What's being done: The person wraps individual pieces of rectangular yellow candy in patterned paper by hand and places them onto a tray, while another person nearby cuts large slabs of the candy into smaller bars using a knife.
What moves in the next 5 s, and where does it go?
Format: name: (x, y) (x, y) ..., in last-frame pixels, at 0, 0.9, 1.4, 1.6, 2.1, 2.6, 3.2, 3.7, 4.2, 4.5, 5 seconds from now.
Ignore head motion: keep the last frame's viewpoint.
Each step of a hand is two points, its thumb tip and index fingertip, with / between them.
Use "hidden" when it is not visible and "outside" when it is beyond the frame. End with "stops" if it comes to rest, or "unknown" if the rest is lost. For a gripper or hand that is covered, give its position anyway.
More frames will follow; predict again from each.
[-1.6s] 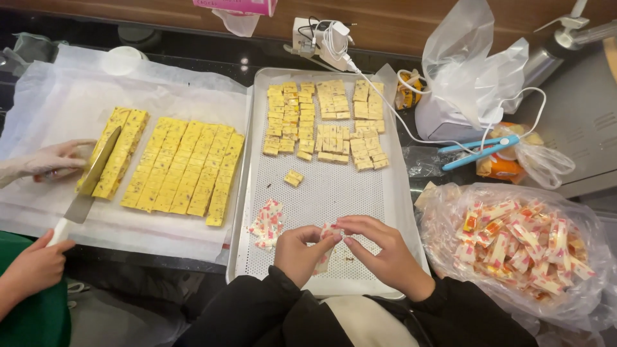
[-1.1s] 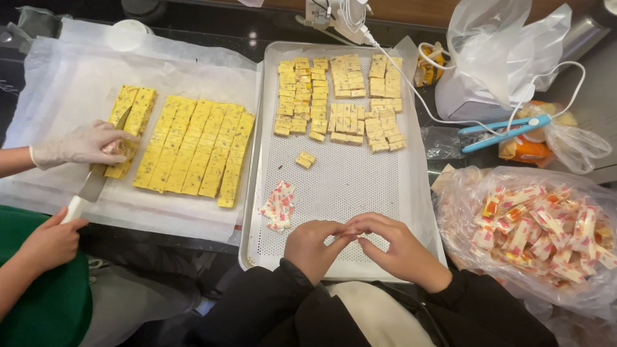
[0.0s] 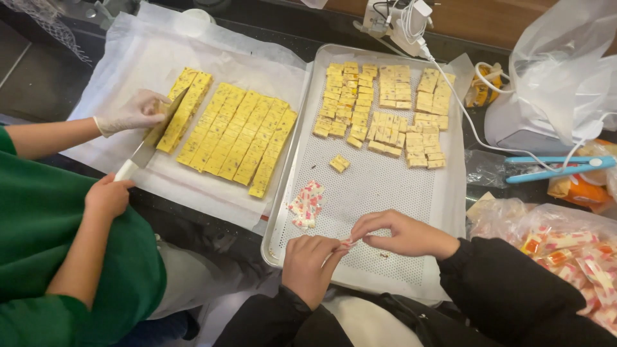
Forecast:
pink patterned candy wrapper: (345, 245) (338, 247) (341, 245) (344, 243) (369, 235) (396, 248) (383, 248) (388, 241) (390, 236) (383, 230) (396, 237)
yellow candy piece: (336, 166) (337, 167) (355, 181) (366, 183) (408, 208) (408, 221) (408, 216) (408, 224) (403, 223) (394, 222) (401, 234)
yellow candy piece: (342, 161) (344, 158) (345, 156) (380, 177) stops
left hand: (347, 251)/(345, 249) (341, 252)/(335, 255) (346, 249)/(340, 253) (348, 248)/(341, 252) (377, 237)/(363, 238) (404, 251)/(387, 248) (390, 240)/(382, 243) (392, 242)/(383, 242) (394, 237)/(382, 238) (384, 234)/(386, 219) (385, 231)/(380, 221)
right hand: (362, 240)/(346, 244) (342, 172)/(332, 158) (345, 189)/(345, 147) (359, 182)/(359, 155) (419, 208)/(408, 191) (415, 220)/(408, 207) (420, 213)/(411, 203) (418, 223)/(412, 213) (398, 221)/(413, 227) (402, 228)/(397, 215) (401, 243)/(407, 239)

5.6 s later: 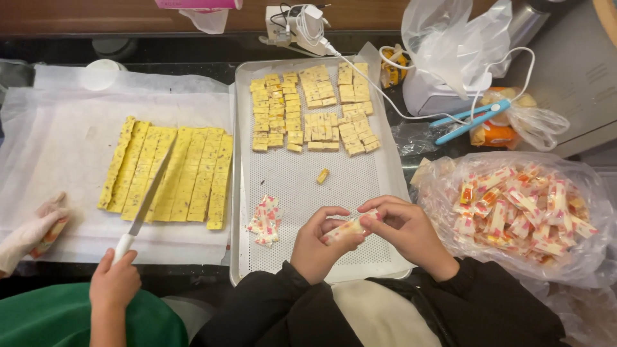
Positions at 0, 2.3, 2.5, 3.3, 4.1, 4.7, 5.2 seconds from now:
pink patterned candy wrapper: (347, 230) (508, 180) hidden hidden hidden hidden hidden
pink patterned candy wrapper: hidden (261, 205) (260, 208) (312, 220) (319, 224) (288, 226) (287, 231)
left hand: (362, 239)/(347, 215) (147, 303)/(161, 299) (150, 303)/(163, 299) (137, 265)/(151, 266) (162, 255)/(178, 255) (163, 281)/(181, 280) (163, 281)/(178, 283)
right hand: (363, 223)/(371, 233) (507, 179)/(508, 201) unknown

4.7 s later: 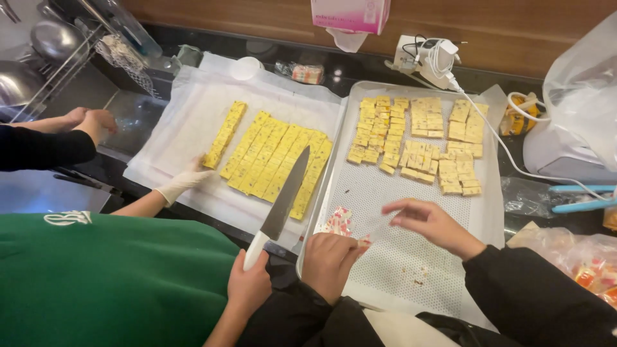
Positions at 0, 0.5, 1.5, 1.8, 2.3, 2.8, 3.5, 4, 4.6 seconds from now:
yellow candy piece: (409, 203) (409, 205) (441, 235) (439, 232) (420, 241) (407, 253) hidden hidden hidden
pink patterned candy wrapper: (362, 243) (360, 247) (419, 247) (415, 241) (408, 252) (403, 254) hidden hidden hidden
pink patterned candy wrapper: hidden hidden hidden hidden hidden hidden hidden (343, 220) (411, 265)
left hand: (246, 249)/(259, 254) (246, 248)/(256, 255) (419, 261)/(410, 253) (415, 256)/(409, 248) (410, 253)/(401, 248) (409, 256)/(387, 256) (343, 234)/(331, 226) (353, 228)/(342, 224) (422, 273)/(393, 271)
right hand: (394, 225)/(382, 216) (402, 212)/(410, 198) (447, 231)/(431, 231) (440, 236)/(428, 223) (424, 253)/(425, 238) (410, 266)/(405, 262) unknown

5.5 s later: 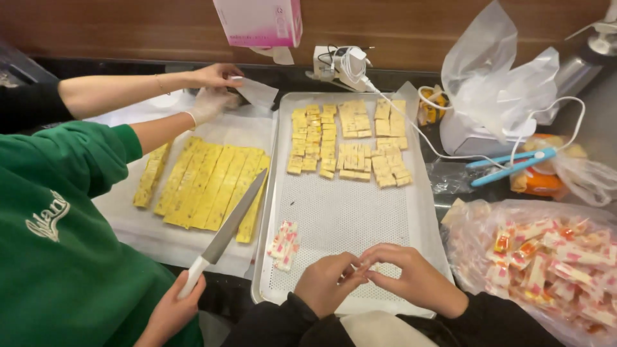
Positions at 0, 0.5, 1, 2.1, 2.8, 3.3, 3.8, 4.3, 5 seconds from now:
pink patterned candy wrapper: (359, 267) (366, 249) (347, 245) (315, 269) (338, 246) (358, 248) (358, 265) (357, 267) (359, 276)
yellow candy piece: (327, 173) (327, 173) (327, 173) (322, 177) (356, 225) (378, 235) (381, 253) (369, 258) (367, 253)
left hand: (368, 280)/(359, 270) (361, 257)/(360, 242) (349, 261)/(343, 255) (318, 269)/(312, 277) (341, 255)/(331, 257) (358, 261)/(349, 255) (359, 270)/(350, 267) (366, 275)/(360, 270) (363, 262)/(360, 249)
right hand: (365, 276)/(360, 273) (364, 266)/(358, 264) (350, 272)/(350, 268) (322, 185)/(320, 174) (363, 227)/(352, 221) (387, 239)/(376, 229) (390, 253)/(378, 246) (382, 260)/(369, 248) (377, 249)/(372, 247)

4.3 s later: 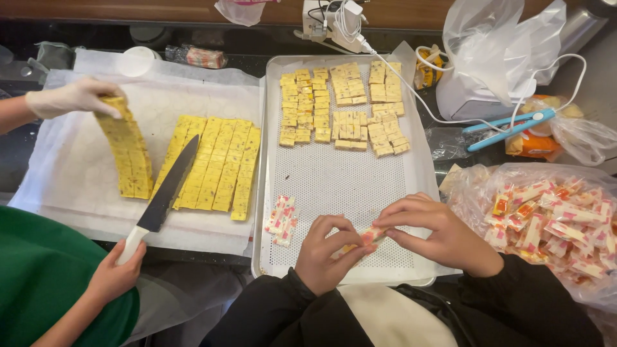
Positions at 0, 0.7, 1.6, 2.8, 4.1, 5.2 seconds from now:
pink patterned candy wrapper: (361, 242) (362, 250) (373, 236) hidden hidden hidden
pink patterned candy wrapper: hidden hidden hidden (282, 212) (347, 226) (365, 223)
left hand: (370, 250)/(364, 244) (366, 236)/(361, 223) (382, 236)/(369, 235) (283, 217)/(276, 212) (348, 224)/(344, 225) (366, 229)/(358, 228)
right hand: (387, 233)/(373, 222) (381, 222)/(376, 220) (383, 244)/(379, 242) (500, 189)/(512, 167) (393, 221)/(383, 200) (376, 230)/(363, 225)

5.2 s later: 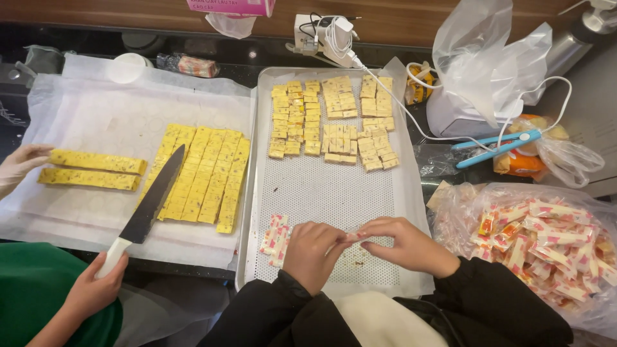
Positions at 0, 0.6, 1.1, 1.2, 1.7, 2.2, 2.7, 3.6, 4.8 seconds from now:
pink patterned candy wrapper: (351, 237) (326, 239) (322, 244) (325, 242) (351, 238) (356, 248) (348, 247) (343, 257) (345, 256)
yellow candy piece: (390, 164) (388, 162) (387, 181) (375, 194) (376, 229) (371, 233) (359, 229) (352, 238) (345, 251)
left hand: (352, 244)/(344, 243) (325, 248)/(317, 250) (323, 251)/(316, 254) (327, 250)/(319, 252) (352, 251)/(341, 249) (353, 256)/(348, 251) (346, 249)/(344, 245) (348, 245)/(326, 244) (358, 241)/(360, 235)
right hand: (362, 245)/(349, 239) (378, 167)/(390, 160) (377, 185)/(384, 170) (371, 196)/(374, 192) (372, 241)/(374, 222) (366, 251)/(367, 229) (360, 236)/(350, 213) (358, 240)/(356, 228) (352, 263)/(354, 246)

